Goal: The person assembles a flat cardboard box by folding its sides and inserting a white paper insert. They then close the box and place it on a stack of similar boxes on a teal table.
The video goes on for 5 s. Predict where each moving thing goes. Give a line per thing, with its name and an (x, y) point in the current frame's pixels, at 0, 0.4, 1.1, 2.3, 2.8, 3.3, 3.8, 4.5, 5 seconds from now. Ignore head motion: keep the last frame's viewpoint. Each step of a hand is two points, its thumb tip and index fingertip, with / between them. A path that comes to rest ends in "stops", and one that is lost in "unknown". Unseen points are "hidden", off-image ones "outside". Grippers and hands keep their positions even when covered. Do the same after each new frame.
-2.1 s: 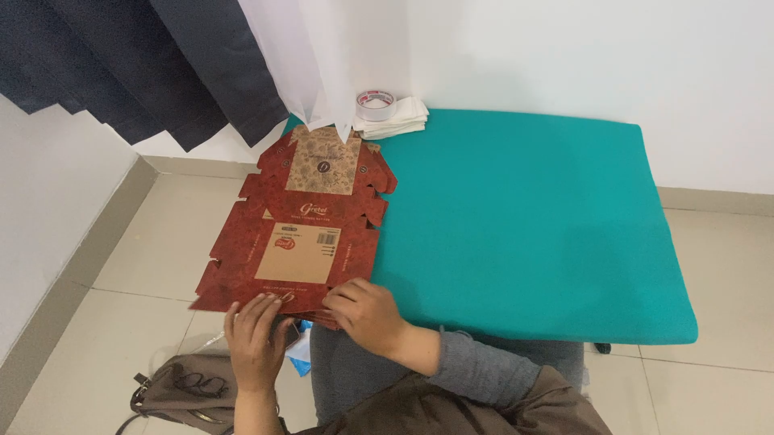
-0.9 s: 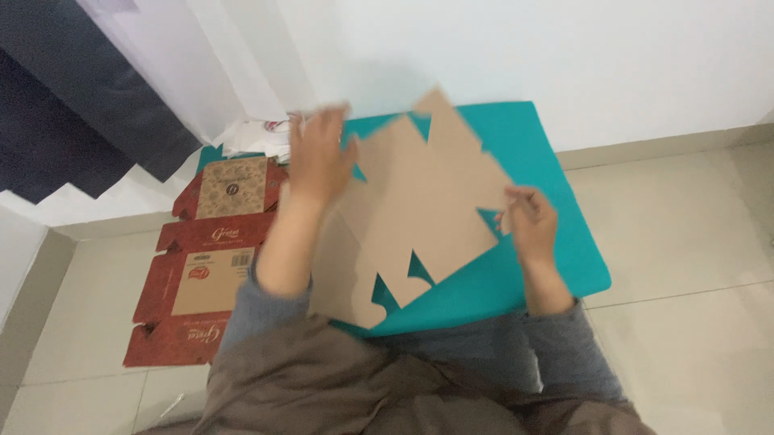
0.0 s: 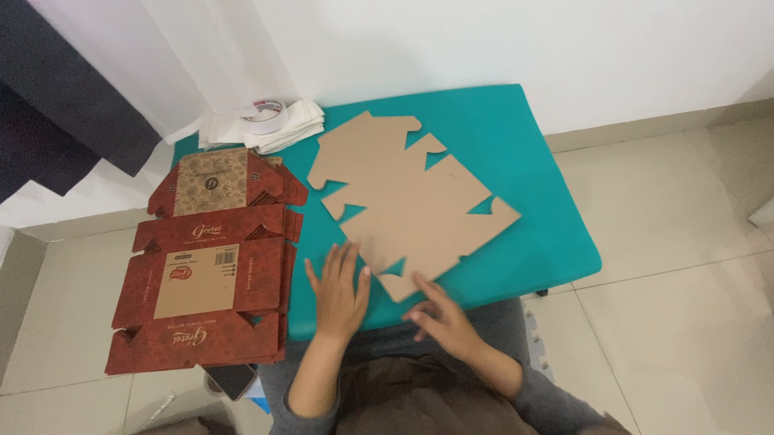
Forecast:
flat red and brown cardboard box blank: (405, 199) (389, 198) (377, 204) (377, 199) (377, 196) (376, 196) (375, 197) (379, 197) (392, 211)
left hand: (366, 270)/(358, 246) (375, 298)/(375, 281) (389, 297)/(397, 274) (406, 305)/(410, 270) (401, 309)/(395, 271) (353, 310)/(323, 279) (389, 313)/(386, 272) (384, 291)/(368, 256) (354, 305)/(350, 287)
right hand: (412, 314)/(413, 276) (464, 266)/(465, 250) (467, 270)/(463, 263) (421, 322)/(416, 267) (415, 272)/(421, 238) (450, 264)/(442, 244) (401, 299)/(399, 261) (402, 307)/(401, 265) (443, 318)/(440, 278)

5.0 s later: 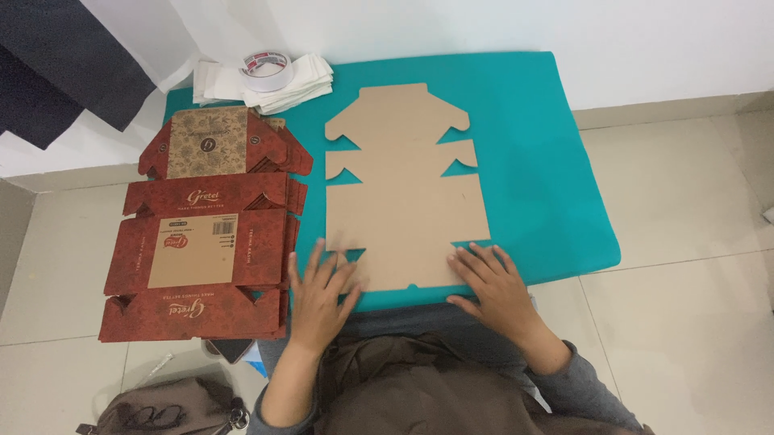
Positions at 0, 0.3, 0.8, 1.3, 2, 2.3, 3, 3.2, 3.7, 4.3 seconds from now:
left hand: (359, 284)/(355, 266) (358, 298)/(354, 288) (358, 244)/(346, 223) (400, 291)/(397, 256) (385, 269)/(372, 239) (385, 246)/(379, 227) (418, 287)/(420, 259) (419, 286)/(419, 257) (435, 286)/(429, 245) (435, 286)/(429, 244)
right hand: (448, 300)/(448, 260) (471, 283)/(466, 276) (464, 222)/(467, 215) (388, 296)/(392, 253) (448, 253)/(463, 216) (459, 231)/(457, 218) (477, 241)/(484, 217) (459, 245)/(464, 203) (450, 268)/(439, 235) (448, 268)/(440, 224)

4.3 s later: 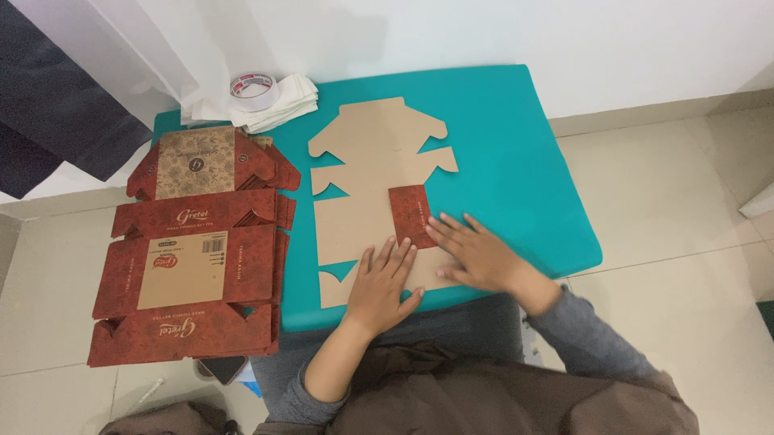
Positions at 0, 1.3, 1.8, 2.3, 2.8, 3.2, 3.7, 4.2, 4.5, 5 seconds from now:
flat red and brown cardboard box blank: (386, 193) (391, 192) (394, 190) (395, 191) (394, 191) (400, 188) (412, 182) (408, 180) (431, 174) (431, 180)
left hand: (423, 291)/(415, 250) (352, 279)/(328, 244) (373, 284)/(383, 248) (382, 230)/(372, 204) (385, 285)/(380, 256) (376, 272)/(371, 243) (368, 244)/(357, 215) (451, 300)/(460, 269) (406, 278)/(411, 268) (379, 252)/(388, 234)
right hand: (435, 273)/(425, 230) (385, 307)/(389, 266) (368, 309)/(378, 259) (367, 311)/(379, 260) (379, 308)/(380, 270) (464, 242)/(462, 228) (471, 234)/(470, 208) (476, 170)/(476, 153) (513, 201)/(512, 187) (528, 219)/(537, 200)

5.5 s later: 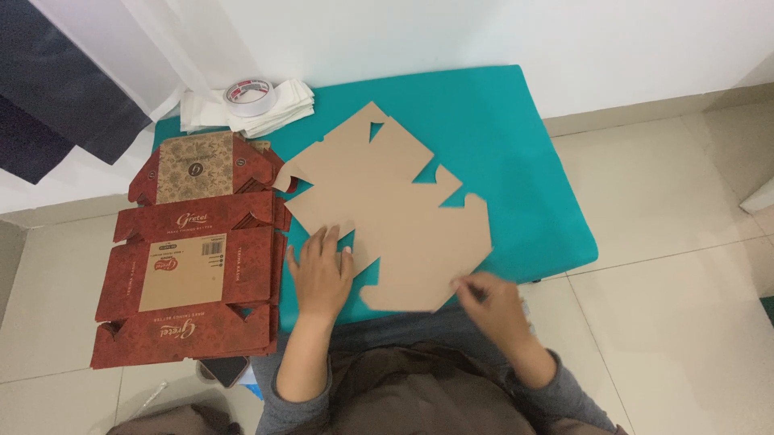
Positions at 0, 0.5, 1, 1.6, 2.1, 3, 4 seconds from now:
left hand: (345, 249)/(336, 229) (363, 239)/(356, 215) (418, 282)/(418, 252) (423, 285)/(413, 229) (424, 283)/(412, 234) (386, 261)/(365, 234) (379, 262)/(382, 232)
right hand: (457, 282)/(457, 284) (434, 329)/(426, 313) (472, 229)/(475, 210) (435, 259)/(422, 238) (427, 245)/(422, 208) (441, 260)/(448, 231) (367, 309)/(386, 253)

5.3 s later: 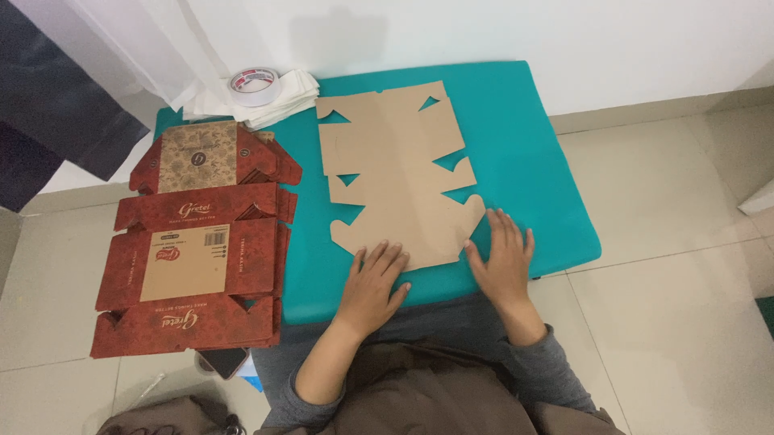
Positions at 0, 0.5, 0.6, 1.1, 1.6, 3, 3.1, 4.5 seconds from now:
left hand: (409, 285)/(407, 259) (418, 280)/(423, 233) (421, 281)/(426, 239) (422, 280)/(425, 239) (423, 281)/(421, 242) (380, 286)/(384, 250) (377, 285)/(384, 251) (373, 241)/(364, 210)
right hand: (469, 243)/(487, 213) (434, 280)/(430, 240) (438, 291)/(431, 247) (430, 255)/(429, 207) (435, 294)/(432, 246) (387, 312)/(380, 268) (382, 316)/(379, 269) (433, 275)/(424, 269)

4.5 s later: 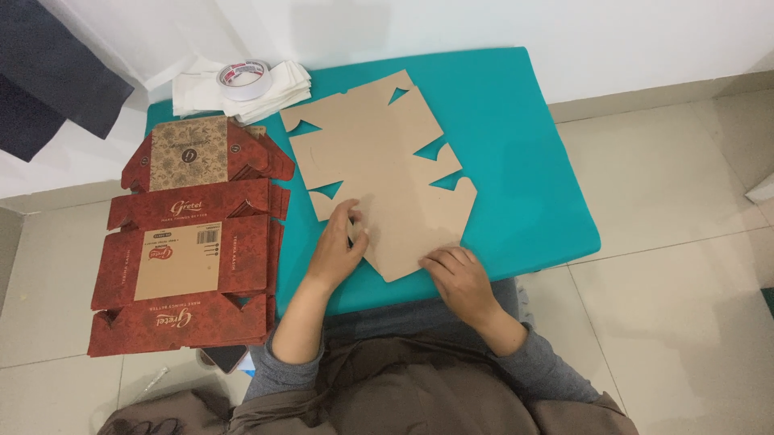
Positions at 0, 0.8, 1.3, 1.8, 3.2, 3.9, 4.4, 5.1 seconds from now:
flat red and brown cardboard box blank: (380, 176) (383, 166) (385, 165) (392, 182) (385, 209) (385, 209) (383, 211) (407, 203)
left hand: (366, 235)/(357, 204) (400, 293)/(396, 257) (387, 285)/(378, 250) (351, 239)/(355, 217) (403, 270)/(401, 229) (407, 270)/(406, 235) (401, 266)/(379, 218) (370, 262)/(354, 222)
right hand: (429, 269)/(419, 263) (387, 306)/(392, 257) (431, 273)/(444, 237) (448, 267)/(437, 269) (413, 275)/(401, 233) (433, 205)/(432, 169) (416, 281)/(429, 222) (506, 223)/(497, 240)

